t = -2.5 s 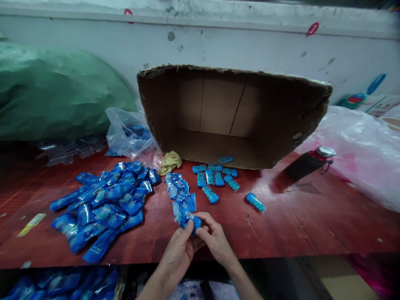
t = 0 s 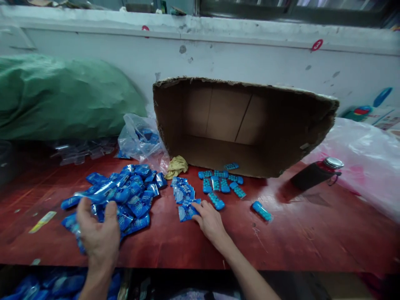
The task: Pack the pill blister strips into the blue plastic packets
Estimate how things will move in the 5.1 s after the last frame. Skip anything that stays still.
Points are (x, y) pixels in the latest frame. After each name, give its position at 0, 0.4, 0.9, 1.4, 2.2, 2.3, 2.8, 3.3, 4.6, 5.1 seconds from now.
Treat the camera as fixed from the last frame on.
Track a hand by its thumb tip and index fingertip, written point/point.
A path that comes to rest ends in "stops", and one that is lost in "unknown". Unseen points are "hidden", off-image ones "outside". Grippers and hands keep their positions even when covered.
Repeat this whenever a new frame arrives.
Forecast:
blue plastic packet: (95, 197) (48, 225) stops
blue plastic packet: (188, 212) (188, 209) (190, 222) (195, 221) (201, 222) (203, 218) (205, 212) (192, 223) (194, 228) (191, 223)
teal pill blister strip: (216, 201) (216, 201) (216, 201) (216, 201) (216, 201) (216, 201) (216, 201) (216, 201) (215, 201) (214, 215)
left hand: (125, 202)/(104, 196) (182, 218)/(175, 211) (191, 217)/(191, 220) (195, 216)/(196, 222) (184, 172)/(182, 166) (184, 167)/(183, 164) (199, 205)/(198, 205) (193, 215)/(192, 223) (190, 226)/(191, 232) (186, 223)/(188, 229)
right hand: (195, 215)/(192, 208) (195, 213)/(192, 215) (195, 219)/(196, 223) (199, 217)/(200, 225) (205, 216)/(205, 211) (208, 215)/(207, 209) (211, 213)/(212, 202) (203, 212)/(201, 205) (211, 210)/(209, 200) (216, 221)/(213, 210)

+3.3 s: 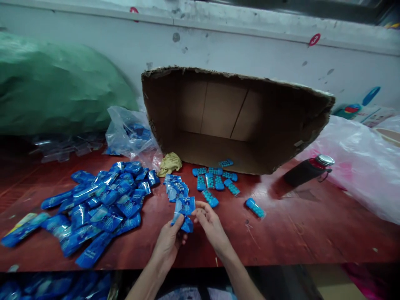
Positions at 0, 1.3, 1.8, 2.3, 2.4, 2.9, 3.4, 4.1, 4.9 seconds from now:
blue plastic packet: (184, 223) (187, 227) (184, 222) (183, 223) (182, 224) (180, 223) (184, 226) (187, 229) (192, 231)
teal pill blister strip: (210, 198) (208, 198) (208, 213) (201, 224) (200, 225) (198, 225) (198, 230) hidden hidden
left hand: (186, 214)/(185, 223) (182, 225)/(184, 231) (178, 222)/(181, 228) (179, 222)/(181, 227) (179, 221)/(180, 226) (176, 220)/(177, 225) (181, 220)/(181, 221) (190, 223)/(191, 220) (191, 228)/(197, 226)
right hand: (195, 211)/(194, 204) (204, 208)/(203, 198) (209, 220)/(206, 208) (205, 236)/(194, 226) (205, 235)/(194, 227) (205, 236)/(194, 231) (200, 237)/(193, 227) (194, 234)/(194, 226) (192, 250)/(191, 218)

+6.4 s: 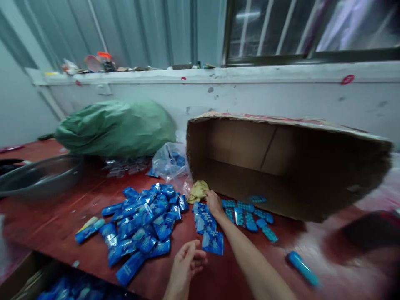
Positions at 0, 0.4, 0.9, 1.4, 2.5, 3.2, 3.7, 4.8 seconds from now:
blue plastic packet: (213, 242) (212, 243) (211, 245) (209, 258) (242, 241) (226, 256) (222, 259) (216, 261)
teal pill blister strip: (303, 268) (303, 268) (303, 268) (303, 268) (303, 268) (303, 268) (289, 253) (233, 258)
left hand: (195, 242)/(198, 243) (196, 249)/(197, 250) (204, 248)/(202, 245) (211, 252)/(212, 258) unknown
right hand: (203, 196)/(203, 194) (215, 232)/(212, 226) (220, 242)/(215, 238) (214, 254)/(213, 254) (245, 240)/(244, 244) (232, 256)/(232, 265) (287, 255)/(285, 245) (232, 258)/(232, 242)

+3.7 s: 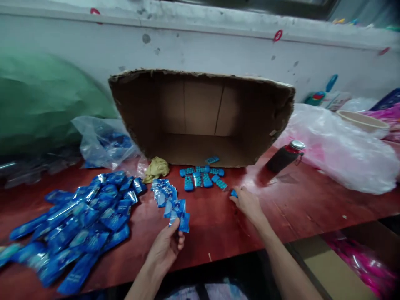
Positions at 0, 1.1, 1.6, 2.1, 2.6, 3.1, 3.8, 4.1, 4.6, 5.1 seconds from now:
blue plastic packet: (181, 222) (170, 227) (169, 230) (170, 226) (168, 228) (169, 231) (172, 236) (176, 235) (176, 233) (173, 236)
teal pill blister strip: (234, 194) (191, 216) (191, 214) (197, 209) (187, 228) (186, 234) hidden hidden hidden hidden
left hand: (181, 220)/(178, 226) (171, 221)/(174, 230) (167, 226)/(168, 233) (166, 225)/(168, 231) (165, 224)/(168, 231) (169, 225)/(172, 228) (174, 229)/(179, 221) (177, 227)/(181, 225) (181, 233)/(184, 230) (181, 233)/(186, 229)
right hand: (232, 196)/(231, 190) (186, 218)/(187, 205) (188, 221)/(185, 209) (197, 215)/(197, 208) (191, 237)/(187, 224) (187, 241)/(182, 230) (184, 245)/(183, 215) (184, 243)/(180, 220) (186, 241)/(184, 218) (185, 248)/(182, 223)

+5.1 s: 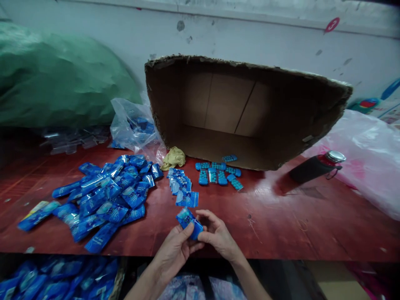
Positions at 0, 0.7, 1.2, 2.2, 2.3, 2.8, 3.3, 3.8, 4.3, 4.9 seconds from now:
blue plastic packet: (190, 224) (190, 228) (188, 227) (93, 187) hidden hidden hidden hidden hidden hidden
blue plastic packet: (189, 199) (189, 199) (189, 199) (189, 199) (189, 199) (189, 199) (189, 199) (185, 200) (181, 209) (187, 204)
left hand: (196, 224)/(200, 221) (195, 229)/(200, 224) (191, 225)/(197, 221) (125, 191)/(99, 182) (135, 194)/(115, 183) (170, 193)/(173, 187) unknown
right hand: (198, 238)/(196, 214) (195, 247)/(193, 218) (199, 232)/(194, 216) (191, 200)/(188, 192) (189, 191)/(186, 183) (180, 162)/(178, 161) (184, 175)/(180, 170) (192, 197)/(190, 200) (187, 205)/(186, 210) (198, 202)/(196, 211)

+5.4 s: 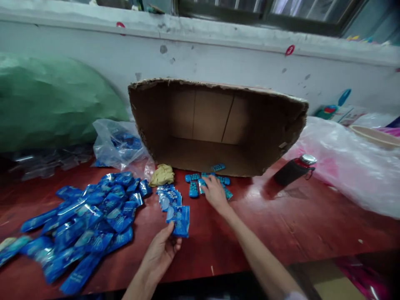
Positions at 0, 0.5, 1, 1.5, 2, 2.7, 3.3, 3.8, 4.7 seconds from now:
blue plastic packet: (179, 227) (175, 232) (173, 238) (168, 239) (166, 236) (167, 237) (167, 240) (172, 242) (173, 242)
teal pill blister strip: (194, 189) (194, 189) (194, 189) (194, 189) (188, 196) (176, 239) (167, 248) (181, 252) hidden
teal pill blister strip: (202, 187) (205, 197) (207, 203) stops
left hand: (176, 224)/(175, 228) (170, 230)/(173, 233) (168, 230)/(174, 238) (165, 235)/(169, 241) (161, 237)/(164, 241) (165, 234)/(166, 238) (161, 234)/(164, 237) (165, 236)/(166, 235) (173, 237)/(177, 228)
right hand: (201, 188)/(200, 182) (201, 203)/(196, 197) (184, 234)/(179, 224) (178, 233)/(172, 222) (191, 198)/(191, 189) (188, 236)/(184, 228) (189, 244)/(179, 240) (186, 242)/(184, 233) (183, 251)/(182, 230)

